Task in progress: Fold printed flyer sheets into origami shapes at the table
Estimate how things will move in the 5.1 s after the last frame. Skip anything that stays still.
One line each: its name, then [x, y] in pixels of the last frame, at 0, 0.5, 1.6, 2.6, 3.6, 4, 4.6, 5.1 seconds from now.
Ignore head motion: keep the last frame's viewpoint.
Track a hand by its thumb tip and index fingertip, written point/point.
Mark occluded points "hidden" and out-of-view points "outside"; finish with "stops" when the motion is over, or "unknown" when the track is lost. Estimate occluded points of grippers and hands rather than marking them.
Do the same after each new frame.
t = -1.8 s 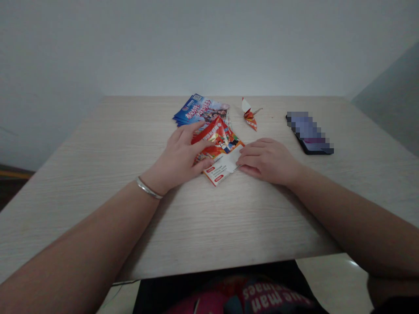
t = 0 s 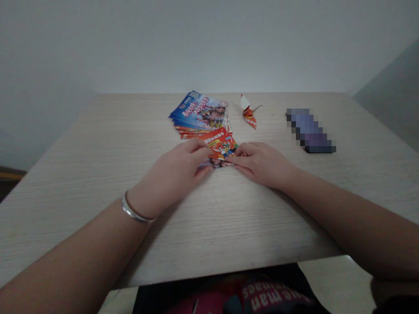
left hand: [211, 166]/[214, 159] [208, 172]/[218, 163] [207, 169]/[217, 159] [207, 168]/[217, 157] [225, 176]/[227, 157] stops
right hand: [233, 165]/[225, 161] [233, 164]/[228, 163] [233, 161]/[229, 162] [233, 159]/[231, 159] [249, 155]/[246, 158] [249, 156]/[242, 155] [258, 155]/[247, 161] [252, 157]/[245, 157]

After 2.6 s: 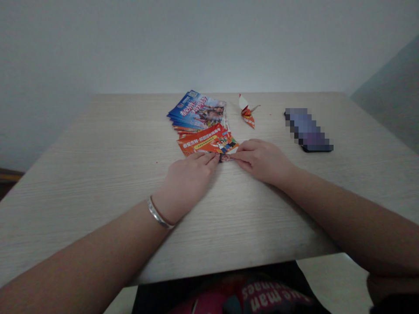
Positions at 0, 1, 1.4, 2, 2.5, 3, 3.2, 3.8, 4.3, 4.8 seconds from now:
left hand: [208, 168]/[218, 157] [226, 177]/[228, 157] [227, 177]/[228, 157] [226, 177]/[228, 158] [227, 176]/[231, 157] [230, 178]/[230, 157] [229, 178]/[230, 158] [229, 177]/[229, 157] [229, 178]/[230, 157] [230, 177]/[233, 158]
right hand: [234, 160]/[231, 160] [249, 156]/[246, 158] [249, 156]/[242, 156] [258, 156]/[247, 161] [252, 157]/[245, 158] [251, 156]/[246, 159] [251, 155]/[245, 156] [250, 158]/[243, 159] [258, 150]/[249, 152] [246, 160]/[240, 161]

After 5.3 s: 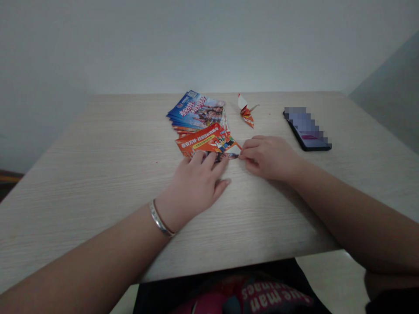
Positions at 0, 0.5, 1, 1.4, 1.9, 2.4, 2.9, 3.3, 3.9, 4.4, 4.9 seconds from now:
left hand: [229, 181]/[228, 158] [229, 183]/[228, 157] [230, 183]/[229, 157] [227, 185]/[223, 159] [209, 178]/[208, 171] [198, 171]/[189, 178] [218, 164]/[219, 159] [217, 163]/[216, 162] [225, 163]/[219, 167] [222, 161]/[212, 166] [220, 159]/[219, 158]
right hand: [245, 160]/[243, 162] [247, 159]/[245, 160] [241, 162]/[233, 159] [242, 161]/[235, 160] [245, 162]/[239, 160] [244, 162]/[241, 162] [240, 161]/[239, 161] [235, 162]/[233, 159] [241, 162]/[239, 163] [254, 155]/[253, 155] [238, 160]/[237, 159]

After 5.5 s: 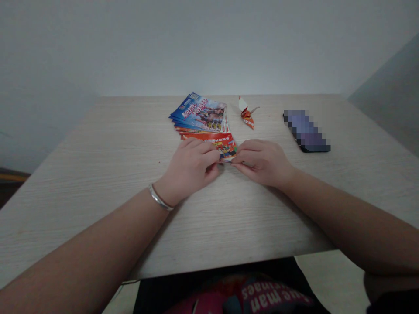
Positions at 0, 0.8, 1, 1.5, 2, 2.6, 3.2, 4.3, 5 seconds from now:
folded colorful flyer sheet: [219, 145] [222, 145] [221, 146] [223, 147] [223, 146] [226, 146] [234, 147] [236, 154] [233, 154]
left hand: [217, 164]/[215, 166] [212, 161]/[214, 156] [216, 161]/[214, 164] [217, 160]/[213, 163] [211, 158]/[208, 161] [203, 154]/[200, 157] [193, 153]/[191, 157] [217, 170]/[225, 157] [223, 173]/[227, 164]
right hand: [234, 164]/[235, 167] [248, 160]/[248, 162] [243, 163]/[244, 165] [242, 164]/[244, 166] [247, 162]/[250, 165] [254, 159]/[259, 163] [260, 160]/[267, 164] [253, 170]/[248, 170] [241, 166]/[240, 168]

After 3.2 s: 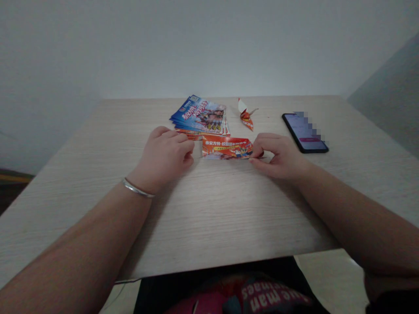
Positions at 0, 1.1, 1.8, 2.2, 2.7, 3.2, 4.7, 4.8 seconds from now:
folded colorful flyer sheet: [227, 147] [230, 154] [227, 154] [231, 157] [232, 157] [236, 156] [232, 156] [232, 156]
left hand: [188, 154]/[186, 157] [211, 170]/[219, 157] [217, 172]/[221, 164] [216, 171]/[220, 168] [212, 174]/[223, 165] [215, 181]/[224, 163] [213, 179]/[218, 165] [211, 178]/[216, 167]
right hand: [251, 159]/[259, 163] [246, 169]/[242, 170] [234, 166]/[234, 167] [233, 160]/[236, 162] [235, 154]/[239, 155] [242, 154]/[247, 156] [231, 156]/[235, 158] [231, 156]/[235, 158]

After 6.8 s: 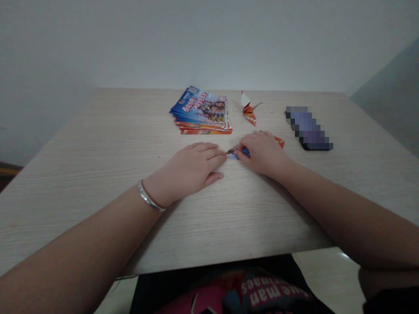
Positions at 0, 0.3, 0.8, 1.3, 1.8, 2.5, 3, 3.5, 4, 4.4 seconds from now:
folded colorful flyer sheet: [243, 150] [243, 150] [244, 151] [243, 151] [243, 151] [242, 151] [244, 151] [244, 140] stops
left hand: [222, 176]/[226, 160] [223, 175]/[225, 160] [219, 167]/[225, 154] [219, 167]/[225, 158] [219, 168]/[228, 159] [218, 166]/[221, 159] [221, 173]/[231, 156] [228, 180]/[231, 164] [228, 181]/[236, 159] [226, 181]/[232, 160]
right hand: [236, 150]/[241, 153] [236, 150]/[241, 154] [237, 153]/[241, 154] [236, 153]/[240, 154] [236, 152]/[240, 154] [237, 152]/[239, 155] [236, 153]/[240, 154] [242, 144]/[245, 128] [243, 143]/[248, 129] [253, 142]/[251, 135]

